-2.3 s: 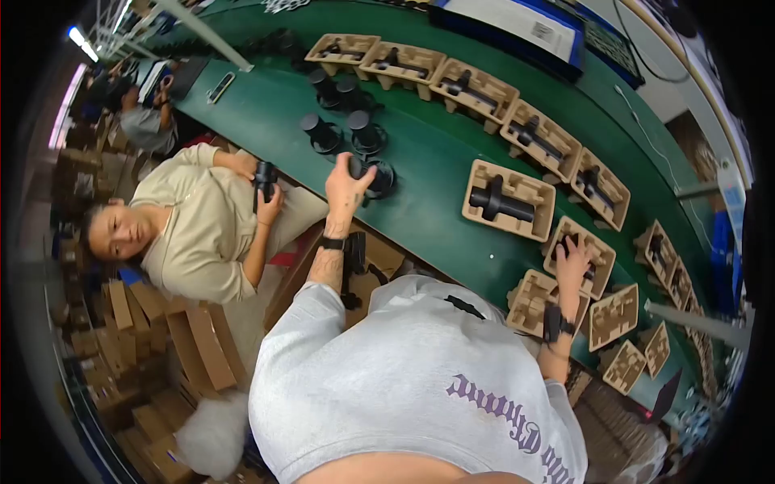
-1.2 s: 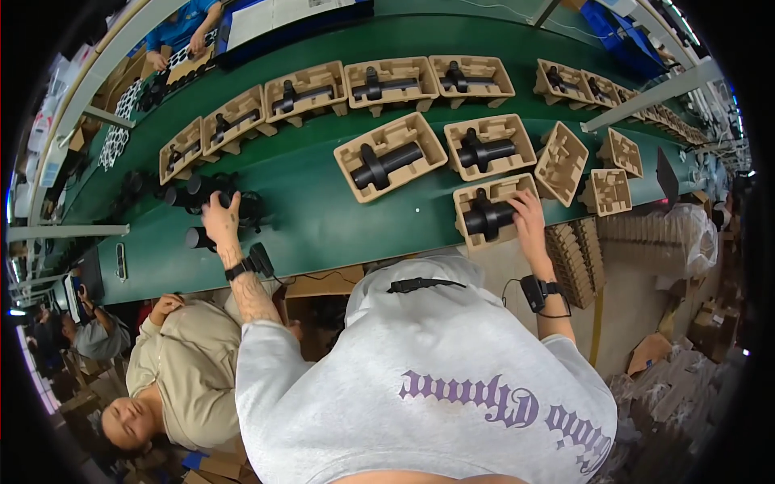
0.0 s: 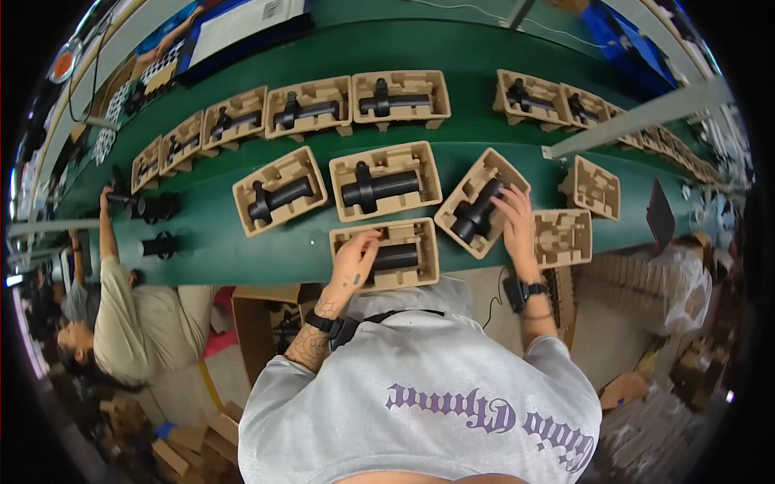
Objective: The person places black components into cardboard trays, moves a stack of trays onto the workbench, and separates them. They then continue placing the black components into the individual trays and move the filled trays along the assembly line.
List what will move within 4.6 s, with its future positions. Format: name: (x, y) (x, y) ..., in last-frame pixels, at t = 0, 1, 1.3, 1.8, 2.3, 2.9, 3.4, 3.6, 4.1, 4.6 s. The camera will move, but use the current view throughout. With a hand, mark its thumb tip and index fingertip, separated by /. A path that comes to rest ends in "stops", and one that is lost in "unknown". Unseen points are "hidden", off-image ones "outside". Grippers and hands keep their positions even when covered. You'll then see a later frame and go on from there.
molded cardboard tray: (384, 255) (392, 331) stops
molded cardboard tray: (482, 202) (538, 401) (479, 386) stops
molded cardboard tray: (596, 189) (596, 189) (596, 189) (596, 189) (596, 189) (596, 189) (596, 189) (596, 189) (596, 189) (590, 326)
black cylindrical component: (390, 258) (386, 332) stops
black cylindrical component: (478, 211) (532, 399) (472, 384) stops
black cylindrical component: (157, 247) (157, 247) (157, 247) (423, 207) (564, 246) (529, 137) (493, 201) (488, 219) stops
black cylindrical component: (143, 208) (143, 208) (328, 154) (383, 270) (278, 236) (308, 426) (322, 347) (358, 305) (331, 317) (337, 279)
black cylindrical component: (161, 207) (161, 207) (161, 207) (161, 207) (273, 209) (248, 390) (344, 245) (432, 209) (515, 186) (586, 322)
left hand: (377, 243)/(377, 234) (348, 152)/(333, 131) (340, 173)/(333, 156) (389, 192)/(386, 182) (260, 174)/(223, 161) (264, 407)/(271, 393) (326, 262)/(366, 245) (407, 231)/(438, 248) (370, 257)/(399, 266) (324, 232)/(338, 228)
right hand: (502, 214)/(494, 195) (551, 403)/(565, 399) (538, 422)/(540, 413) (538, 370)/(552, 345) (536, 275)/(542, 260) (544, 156)/(548, 126) (472, 225)/(475, 201) (429, 260)/(427, 217) (531, 195)/(536, 183) (572, 306)/(579, 301)

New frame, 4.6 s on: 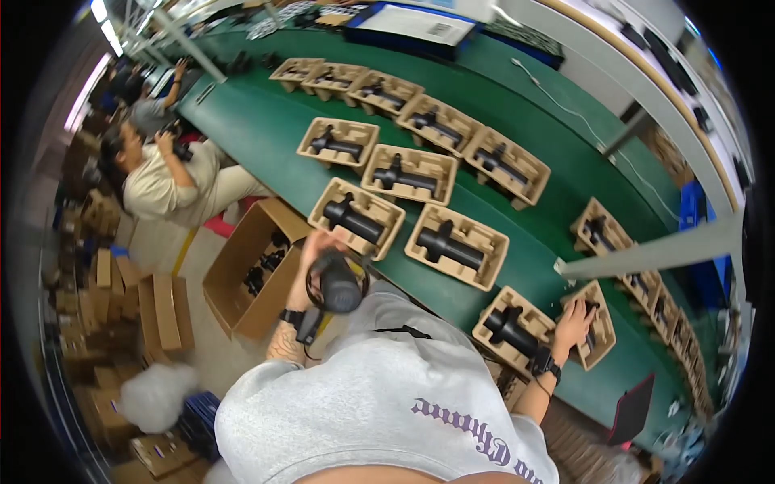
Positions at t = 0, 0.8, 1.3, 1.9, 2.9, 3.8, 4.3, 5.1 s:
cardboard tray with black component: (338, 142) (338, 142) (338, 142) (393, 229) (584, 289) (586, 292) (467, 289) (470, 311)
cardboard tray with black component: (409, 174) (409, 174) (409, 174) (409, 174) (604, 365) (621, 382) (545, 377) (551, 378)
molded cardboard tray: (517, 332) (517, 332) (517, 332) (517, 332) (497, 438) (508, 444) stops
molded cardboard tray: (590, 324) (560, 438) stops
black cylindrical component: (513, 333) (513, 333) (513, 333) (513, 333) (492, 435) (504, 447) stops
black cylindrical component: (335, 281) (329, 235) (320, 249) (306, 228) stops
black cylindrical component: (586, 321) (558, 436) stops
cardboard tray with black component: (506, 165) (543, 331) (532, 296) (534, 275) stops
cardboard tray with black component: (438, 123) (505, 271) (485, 235) (476, 207) stops
cardboard tray with black component: (384, 92) (466, 206) (438, 174) (424, 149) stops
cardboard tray with black component: (335, 79) (417, 156) (387, 129) (370, 109) stops
cardboard tray with black component: (297, 70) (377, 118) (345, 99) (327, 84) stops
left hand: (322, 234)/(336, 230) (337, 211)/(330, 216) (322, 224)/(318, 227) (407, 232)/(394, 229) (599, 321)/(601, 308) (610, 335)/(619, 306) (513, 319)/(509, 296) (514, 343)/(510, 307)
right hand: (572, 305)/(579, 299) (565, 345)/(561, 351) (559, 311)/(553, 312) (537, 397)/(548, 400) (502, 434)/(510, 434) (558, 433)/(558, 413) (545, 388)/(532, 384) (526, 386)/(512, 381)

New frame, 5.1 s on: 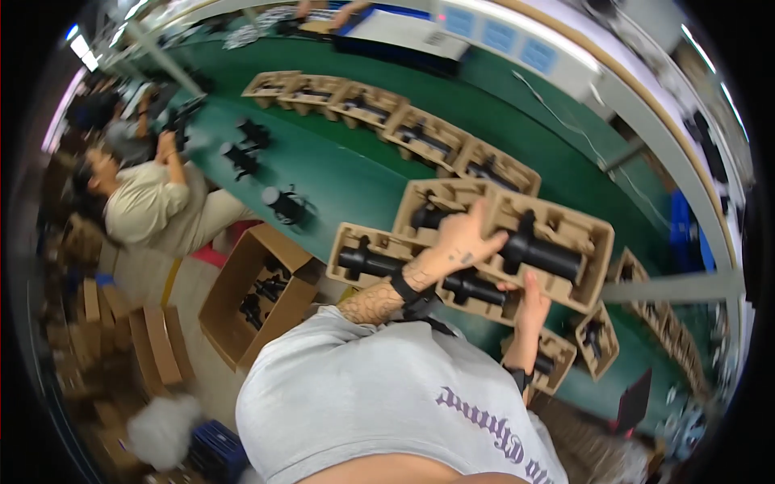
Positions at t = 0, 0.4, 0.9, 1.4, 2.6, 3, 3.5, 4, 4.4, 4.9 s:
cardboard tray with black component: (443, 212) (384, 173) (317, 219) (344, 185) (536, 203) (554, 218) (605, 256) stops
cardboard tray with black component: (547, 249) (512, 193) (436, 213) (452, 188) (591, 253) (605, 266) (645, 297) stops
cardboard tray with black component: (498, 171) (498, 171) (476, 158) stops
cardboard tray with black component: (427, 136) (427, 136) (408, 122) (426, 109) stops
cardboard tray with black component: (367, 104) (367, 104) (348, 93) (359, 84) stops
left hand: (497, 230)/(481, 200) (448, 187)/(427, 154) (373, 223)/(350, 195) (379, 184)/(368, 156) (571, 238)/(571, 225) (586, 258)/(588, 229) (602, 296)/(606, 287) (416, 258)/(395, 249) (397, 258)/(391, 247) (341, 237)/(315, 223)
right hand: (528, 269)/(514, 273) (538, 243)/(532, 241) (500, 187)/(498, 190) (484, 161)/(481, 151) (531, 424)/(534, 417) (521, 428)/(525, 421) (527, 397)/(529, 390) (511, 322)/(538, 323) stops

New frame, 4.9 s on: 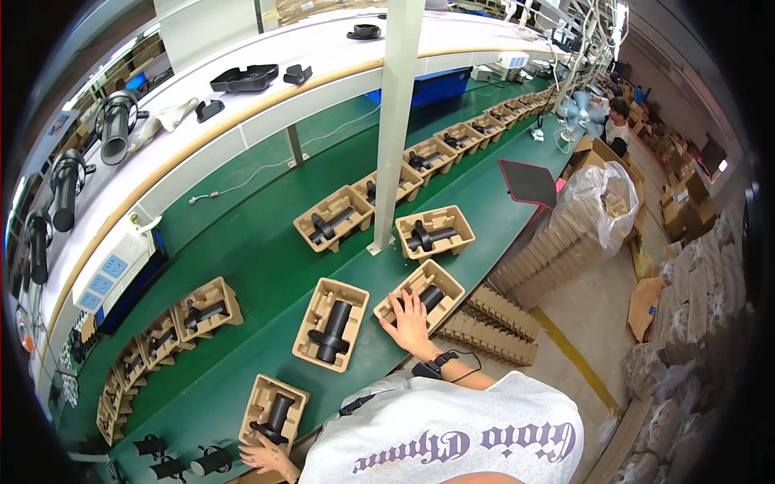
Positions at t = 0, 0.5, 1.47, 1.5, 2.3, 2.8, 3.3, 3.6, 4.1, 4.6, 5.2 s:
molded cardboard tray: (272, 415) (273, 416) (259, 415) (257, 414) (296, 240) (304, 235) stops
black cylindrical component: (275, 419) (274, 421) (259, 420) (258, 419) (293, 244) (305, 238) stops
cardboard tray with black component: (206, 309) (206, 309) (206, 309) (206, 309) (206, 309) (206, 309) (206, 309) (206, 309) (238, 281) (263, 268) (280, 263)
cardboard tray with black component: (161, 338) (161, 338) (161, 338) (161, 338) (161, 338) (161, 338) (161, 338) (161, 338) (185, 316) (207, 303) (225, 306)
cardboard tray with black component: (130, 364) (130, 364) (130, 364) (130, 364) (130, 364) (130, 364) (130, 364) (130, 364) (130, 364) (157, 344) (172, 345)
cardboard tray with black component: hidden hidden hidden hidden (125, 376) (125, 376) (125, 376) (125, 376) (125, 376) (137, 375) (143, 371)
left hand: (256, 434)/(238, 447) (271, 446)/(279, 441) (268, 438)/(269, 431) (266, 439)/(268, 431) (284, 253)/(282, 254) (288, 294)/(295, 280) (224, 473)/(222, 451) (194, 483)/(186, 473) (151, 420)/(141, 408) (158, 371)/(157, 358) (170, 376)/(169, 374)
right hand: (383, 320)/(393, 294) (384, 321)/(392, 294) (386, 321)/(395, 295) (385, 322)/(394, 295) (391, 315)/(399, 290) (399, 305)/(409, 283) (264, 412)/(257, 428) (221, 360)/(204, 339) (234, 313)/(211, 296) (244, 291)/(239, 291) (263, 297)/(258, 297)

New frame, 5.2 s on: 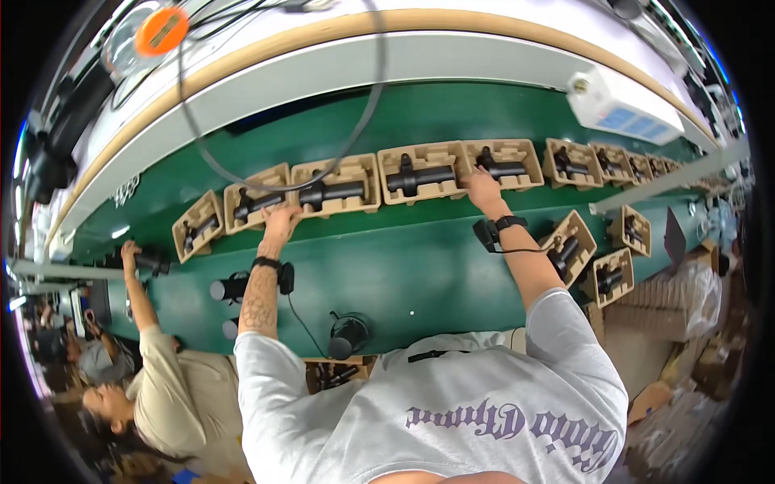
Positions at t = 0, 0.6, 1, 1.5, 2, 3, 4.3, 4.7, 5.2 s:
molded cardboard tray: (566, 248) (566, 248) (566, 248) (566, 248) (566, 248) (544, 254) (533, 255) (543, 251) (546, 252)
black cylindrical component: (562, 254) (562, 254) (562, 254) (562, 254) (562, 254) (541, 263) (531, 263) (539, 258) (544, 259)
cardboard tray with black component: (501, 165) (501, 163) (506, 165) (531, 169) stops
cardboard tray with black component: (421, 172) (419, 171) (431, 172) (461, 172) stops
cardboard tray with black component: (335, 185) (336, 188) (342, 196) (364, 185) (364, 185) (364, 185) (368, 191) (354, 185) (277, 199)
cardboard tray with black component: (257, 198) (258, 206) (265, 213) (284, 206) (287, 194) (377, 210) (295, 208) (279, 210) (221, 215)
cardboard tray with black component: (199, 225) (199, 225) (199, 225) (211, 228) (220, 218) (316, 235) (237, 232) (220, 238) (181, 230)
left hand: (299, 217)/(298, 215) (307, 219)/(308, 216) (271, 198)/(274, 187) (246, 210)/(242, 211) (261, 209)/(253, 209) (476, 281)/(471, 244) (400, 205)/(399, 189) (390, 201)/(389, 197) (289, 207)/(291, 197)
right hand: (470, 186)/(460, 182) (475, 186)/(469, 183) (486, 191)/(477, 173) (484, 227)/(482, 211) (514, 251)/(511, 235) (539, 268)/(548, 249) (524, 280)/(533, 260) (533, 272)/(541, 253) (536, 272)/(544, 254)

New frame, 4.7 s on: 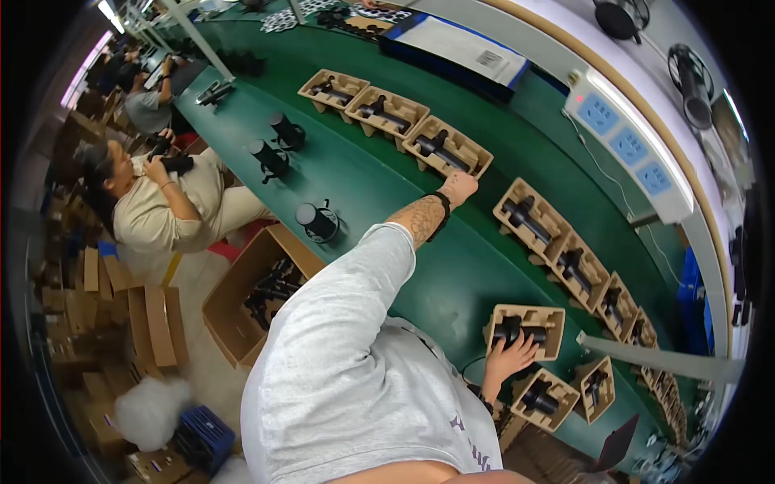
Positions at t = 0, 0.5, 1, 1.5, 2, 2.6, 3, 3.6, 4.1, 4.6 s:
molded cardboard tray: (526, 333) (531, 334) (527, 324) (519, 319) (489, 312) (466, 283) (443, 130) (420, 139) (457, 149) (445, 147)
molded cardboard tray: (545, 399) (545, 399) (545, 399) (540, 400) (533, 359) (525, 343) (527, 181) (486, 189) (515, 201) (507, 198)
black cylindrical component: (518, 334) (527, 336) (520, 325) (514, 322) (483, 313) (459, 282) (438, 128) (414, 139) (449, 148) (439, 149)
black cylindrical component: (540, 398) (540, 398) (540, 398) (535, 399) (527, 359) (517, 343) (518, 179) (479, 189) (509, 200) (503, 196)
cardboard tray with black component: (448, 149) (389, 112) (388, 96) (379, 104) stops
cardboard tray with black component: (386, 113) (342, 85) (343, 71) (332, 78) stops
cardboard tray with black component: (333, 90) (306, 69) (311, 58) (293, 65) stops
left hand: (460, 187)/(462, 185) (392, 126)/(400, 122) (405, 127)/(409, 119) (495, 329)/(522, 328) (475, 333)/(491, 328) (499, 316)/(495, 305) (494, 156)/(483, 145) (461, 168)/(453, 161) (485, 179)/(484, 174) (486, 182)/(485, 165)
right hand: (504, 339)/(523, 332) (506, 341)/(525, 334) (501, 324)/(520, 323) (519, 401)/(532, 406) (511, 358)/(520, 364) (535, 372)/(533, 363) (572, 372)/(570, 362) (555, 347)/(550, 339) (550, 348)/(547, 339) (563, 361)/(571, 356)

